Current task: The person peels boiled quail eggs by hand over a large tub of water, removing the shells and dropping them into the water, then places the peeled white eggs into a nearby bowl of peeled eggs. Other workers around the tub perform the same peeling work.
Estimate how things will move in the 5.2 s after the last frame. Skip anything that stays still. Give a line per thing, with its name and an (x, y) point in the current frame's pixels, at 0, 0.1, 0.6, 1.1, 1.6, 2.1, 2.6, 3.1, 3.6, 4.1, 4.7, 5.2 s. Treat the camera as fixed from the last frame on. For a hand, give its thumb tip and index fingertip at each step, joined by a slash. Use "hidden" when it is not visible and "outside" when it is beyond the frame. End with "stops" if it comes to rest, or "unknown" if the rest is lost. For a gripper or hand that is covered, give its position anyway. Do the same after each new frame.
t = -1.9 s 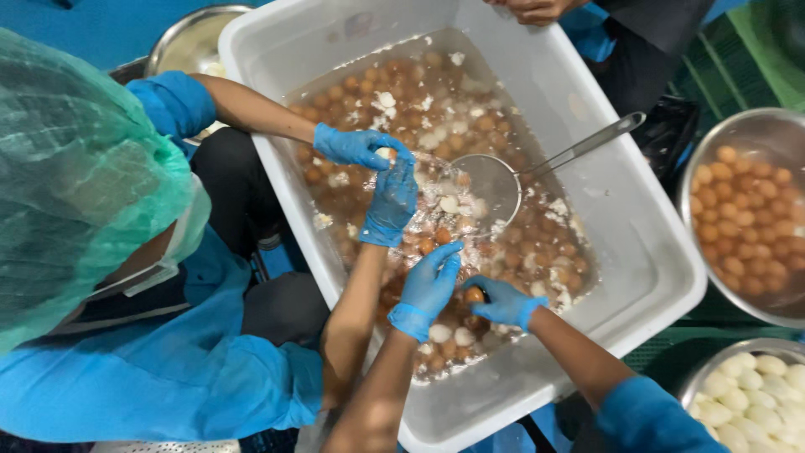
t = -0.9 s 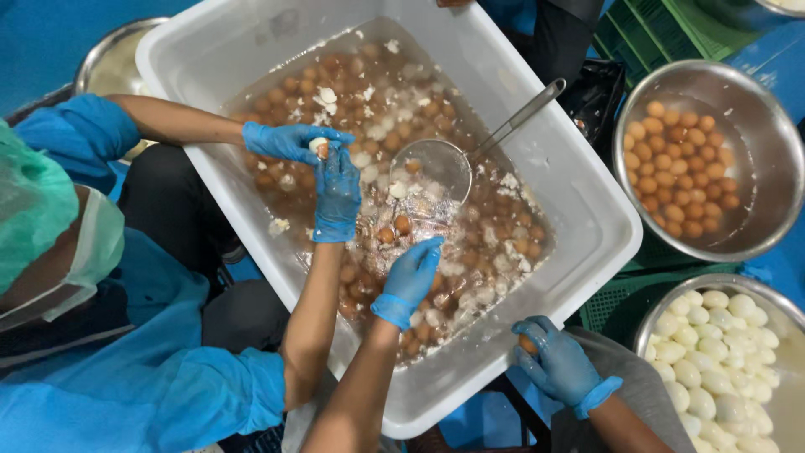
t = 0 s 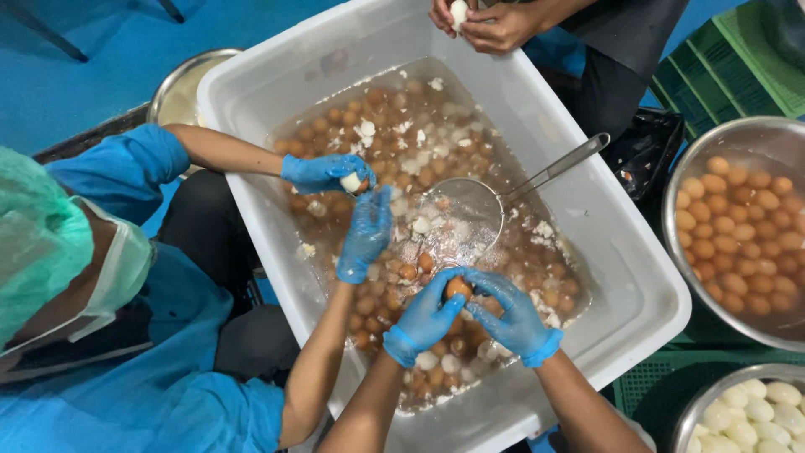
left hand: (466, 296)/(468, 269) (465, 300)/(467, 274) (466, 305)/(469, 286) (460, 293)/(467, 272) (459, 293)/(466, 277) (457, 288)/(466, 272) (453, 287)/(465, 268) (465, 295)/(469, 271) (465, 298)/(471, 274) (456, 289)/(458, 266) (461, 294)/(465, 273) (457, 290)/(460, 273)

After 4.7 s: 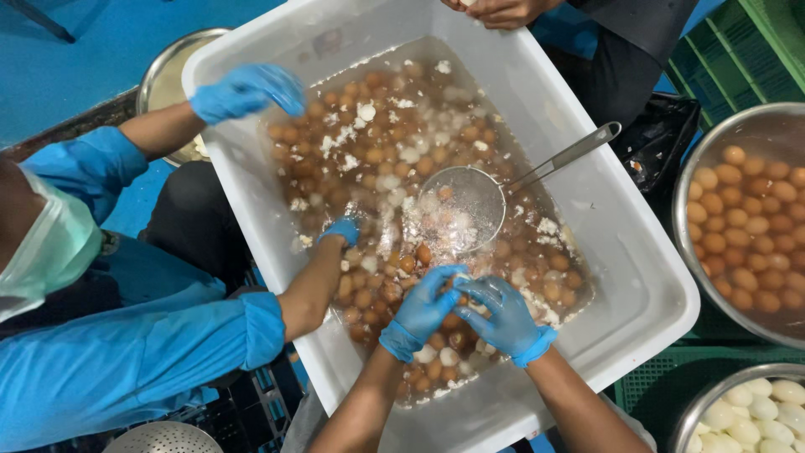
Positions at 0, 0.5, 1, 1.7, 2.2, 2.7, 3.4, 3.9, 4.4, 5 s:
right hand: (459, 314)/(462, 287) (461, 311)/(462, 281) (465, 308)/(466, 278) (464, 305)/(466, 273) (463, 305)/(461, 276) (462, 305)/(464, 276) (473, 292)/(470, 269) (477, 292)/(472, 274) (479, 292)/(474, 275) (481, 287)/(480, 263)

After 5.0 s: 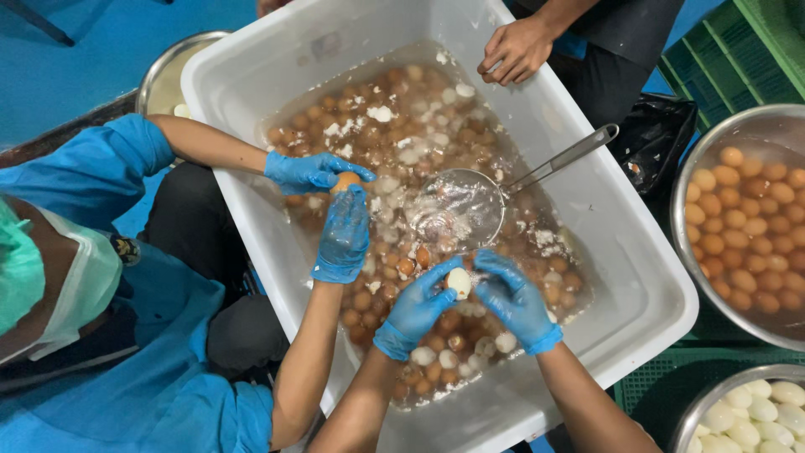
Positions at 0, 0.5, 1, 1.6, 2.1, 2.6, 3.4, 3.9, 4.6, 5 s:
boiled egg: (458, 283) (467, 301) (471, 302) (469, 304) (466, 292) (466, 290) (460, 281) (455, 279) (463, 290) (466, 289)
left hand: (455, 293)/(458, 259) (460, 303)/(469, 277) (464, 307)/(473, 282) (463, 308)/(472, 282) (460, 297)/(465, 273) (454, 292)/(464, 269) (459, 295)/(458, 262) (453, 292)/(452, 258) (460, 293)/(460, 267) (453, 290)/(464, 267)
right hand: (478, 291)/(477, 266) (465, 321)/(459, 296) (468, 320)/(462, 299) (470, 320)/(463, 301) (473, 310)/(468, 274) (471, 308)/(469, 276) (474, 310)/(474, 299) (472, 308)/(469, 299) (468, 312)/(467, 277) (471, 307)/(468, 278)

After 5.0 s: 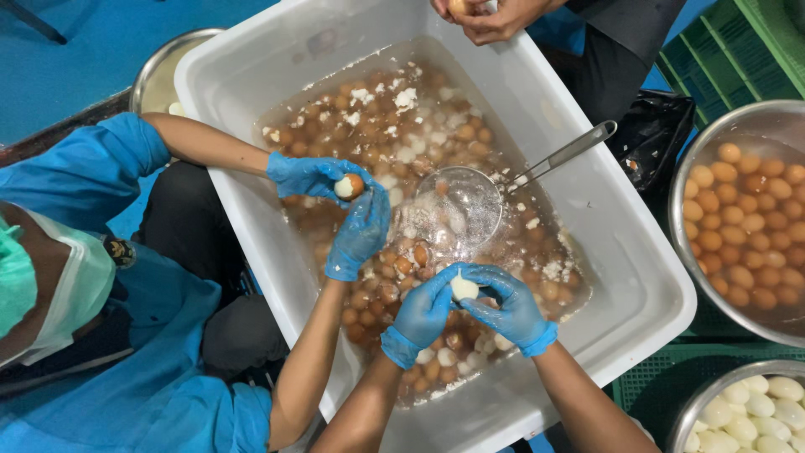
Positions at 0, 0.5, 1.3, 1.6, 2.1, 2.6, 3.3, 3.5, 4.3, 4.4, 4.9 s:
boiled egg: (464, 288) (466, 288) (470, 291) (473, 289) (474, 281) (472, 288) (476, 295) (468, 301) (592, 295) (610, 294) hidden
left hand: (451, 289)/(462, 265) (458, 291)/(461, 265) (456, 295)/(461, 272) (459, 296)/(462, 273) (463, 295)/(463, 275) (467, 299)/(466, 277) (459, 293)/(452, 264) (474, 303)/(471, 281) (426, 266)/(427, 250) (425, 267)/(427, 252) (427, 284)/(431, 270)
right hand: (469, 306)/(466, 277) (467, 304)/(468, 266) (466, 304)/(466, 277) (472, 302)/(471, 269) (481, 289)/(472, 254) (462, 295)/(463, 253) (462, 305)/(473, 248) (462, 316)/(462, 262) (549, 271)/(540, 251) (624, 269)/(608, 257) (720, 438)/(730, 428)

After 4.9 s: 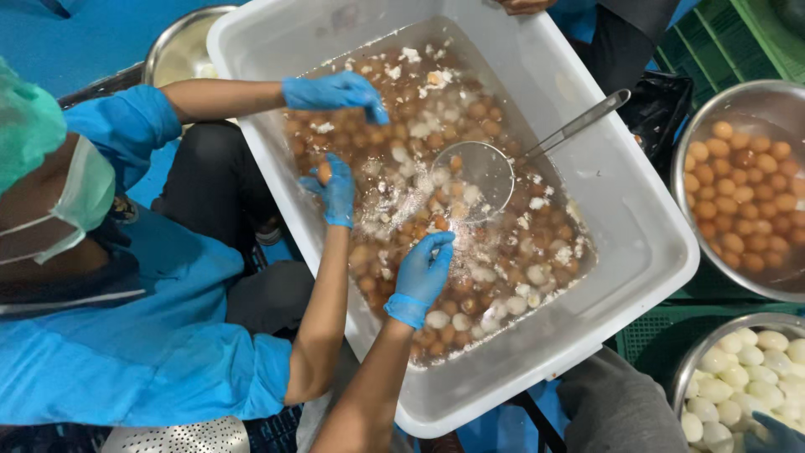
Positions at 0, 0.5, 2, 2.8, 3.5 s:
boiled egg: hidden hidden (521, 271) (568, 152) (578, 156)
left hand: (450, 245)/(453, 233) (454, 244)/(457, 232) (459, 241)/(463, 231) (467, 242)/(470, 234) (466, 246)/(468, 240)
right hand: (718, 385)/(726, 377) (620, 291)/(617, 268) (538, 275)/(518, 252) (594, 165)/(559, 146) (585, 180)/(599, 142)

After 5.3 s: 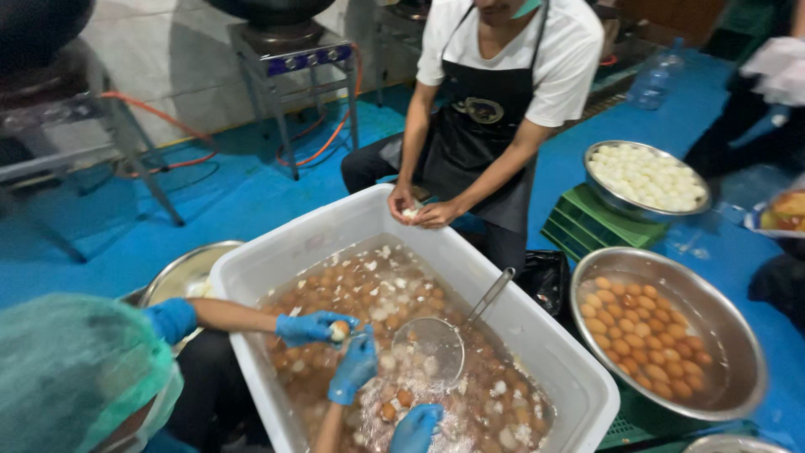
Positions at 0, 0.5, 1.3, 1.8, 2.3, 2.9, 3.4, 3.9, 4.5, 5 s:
boiled egg: hidden (416, 401) (428, 421) (425, 416) (425, 419) stops
left hand: (443, 403)/(450, 400) (418, 400)/(415, 379) (435, 430)/(435, 411) (431, 425)/(429, 404) (432, 427)/(429, 406) (428, 424)/(430, 404) (425, 420)/(429, 403) (424, 420)/(428, 407) (417, 415)/(424, 409) (416, 415)/(424, 411)

